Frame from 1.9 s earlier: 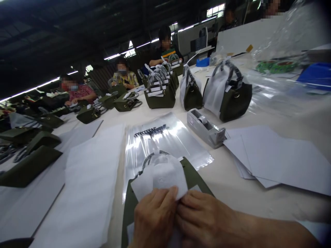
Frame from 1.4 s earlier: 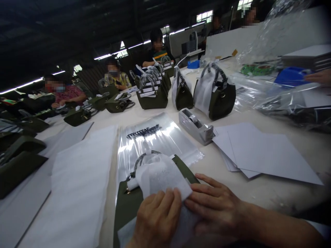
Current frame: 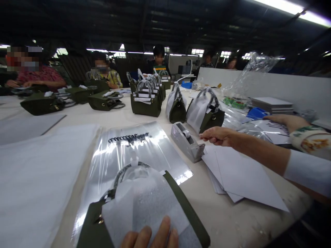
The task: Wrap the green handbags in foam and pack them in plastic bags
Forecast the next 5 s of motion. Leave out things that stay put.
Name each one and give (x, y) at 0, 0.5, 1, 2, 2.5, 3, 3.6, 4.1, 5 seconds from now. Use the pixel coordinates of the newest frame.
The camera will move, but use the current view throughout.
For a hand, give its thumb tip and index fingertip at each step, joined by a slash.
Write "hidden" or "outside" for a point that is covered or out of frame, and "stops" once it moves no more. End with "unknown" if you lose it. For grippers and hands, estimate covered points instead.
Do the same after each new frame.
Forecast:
green handbag: hidden (139, 233) (133, 243) outside outside outside outside (133, 234) (139, 214)
white foam wrapping sheet: hidden (145, 219) (141, 222) (145, 225) (146, 220) (144, 220) outside (135, 205) (142, 201)
piece of clear tape: (200, 140) (202, 164) (172, 235) (178, 237) (172, 234) (172, 234) hidden hidden hidden
right hand: (200, 139)/(203, 140) (203, 168)/(206, 172) (174, 222)/(177, 241) outside outside/(187, 247) outside (133, 193)/(138, 168) (135, 195)/(132, 178) outside/(98, 226)

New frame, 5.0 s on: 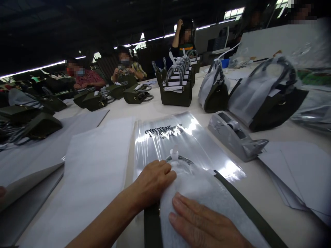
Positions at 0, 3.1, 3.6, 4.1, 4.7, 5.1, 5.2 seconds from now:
green handbag: (204, 217) (199, 217) outside outside outside outside outside
white foam wrapping sheet: (204, 203) (199, 217) outside outside outside outside outside
piece of clear tape: hidden (266, 152) (251, 247) outside outside hidden hidden
left hand: (170, 179)/(169, 184) outside/(179, 232) outside outside outside outside outside
right hand: outside/(172, 225) (268, 149)/(276, 153) (268, 244)/(244, 231) outside outside unknown

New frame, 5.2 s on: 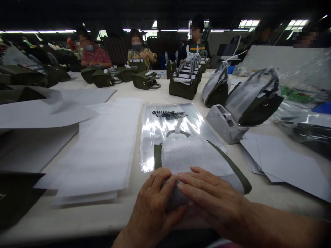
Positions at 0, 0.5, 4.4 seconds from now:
green handbag: (197, 171) (200, 169) (301, 115)
white foam wrapping sheet: (194, 162) (198, 165) (310, 131)
clear printed plastic bag: (172, 125) (172, 125) (175, 134)
left hand: (183, 206)/(181, 178) (178, 211)/(181, 178) (171, 150)/(175, 149)
right hand: (196, 199)/(181, 187) (202, 213)/(194, 216) (236, 148)/(233, 137)

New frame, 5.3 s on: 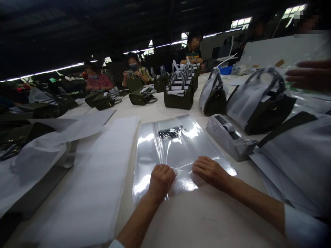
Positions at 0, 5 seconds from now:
clear printed plastic bag: (176, 152) (160, 157)
left hand: (174, 172)/(172, 177) (152, 208)/(157, 210)

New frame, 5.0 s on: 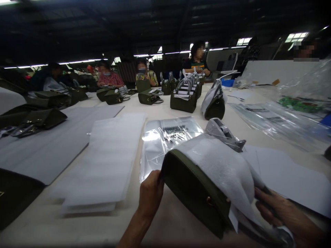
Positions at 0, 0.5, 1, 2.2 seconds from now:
green handbag: hidden (208, 176) (211, 165) (199, 161)
white foam wrapping sheet: hidden (209, 167) (212, 161) (202, 157)
clear printed plastic bag: (168, 141) (167, 141) (178, 135) (174, 146)
left hand: (160, 175)/(163, 179) (164, 160)/(164, 156) (179, 162)/(181, 154) (170, 180)/(169, 188)

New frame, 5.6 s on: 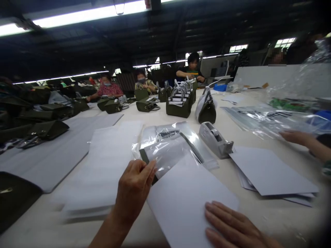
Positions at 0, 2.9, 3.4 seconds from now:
green handbag: (171, 158) (171, 161) (176, 147)
white foam wrapping sheet: (170, 153) (178, 174) (177, 146)
clear printed plastic bag: (168, 150) (169, 158) (177, 141)
white-faced cardboard sheet: (189, 203) (171, 153) (181, 137)
white-faced cardboard sheet: (272, 172) hidden (227, 235)
left hand: (154, 170)/(157, 159) (186, 203)/(192, 197) (184, 172)/(185, 166)

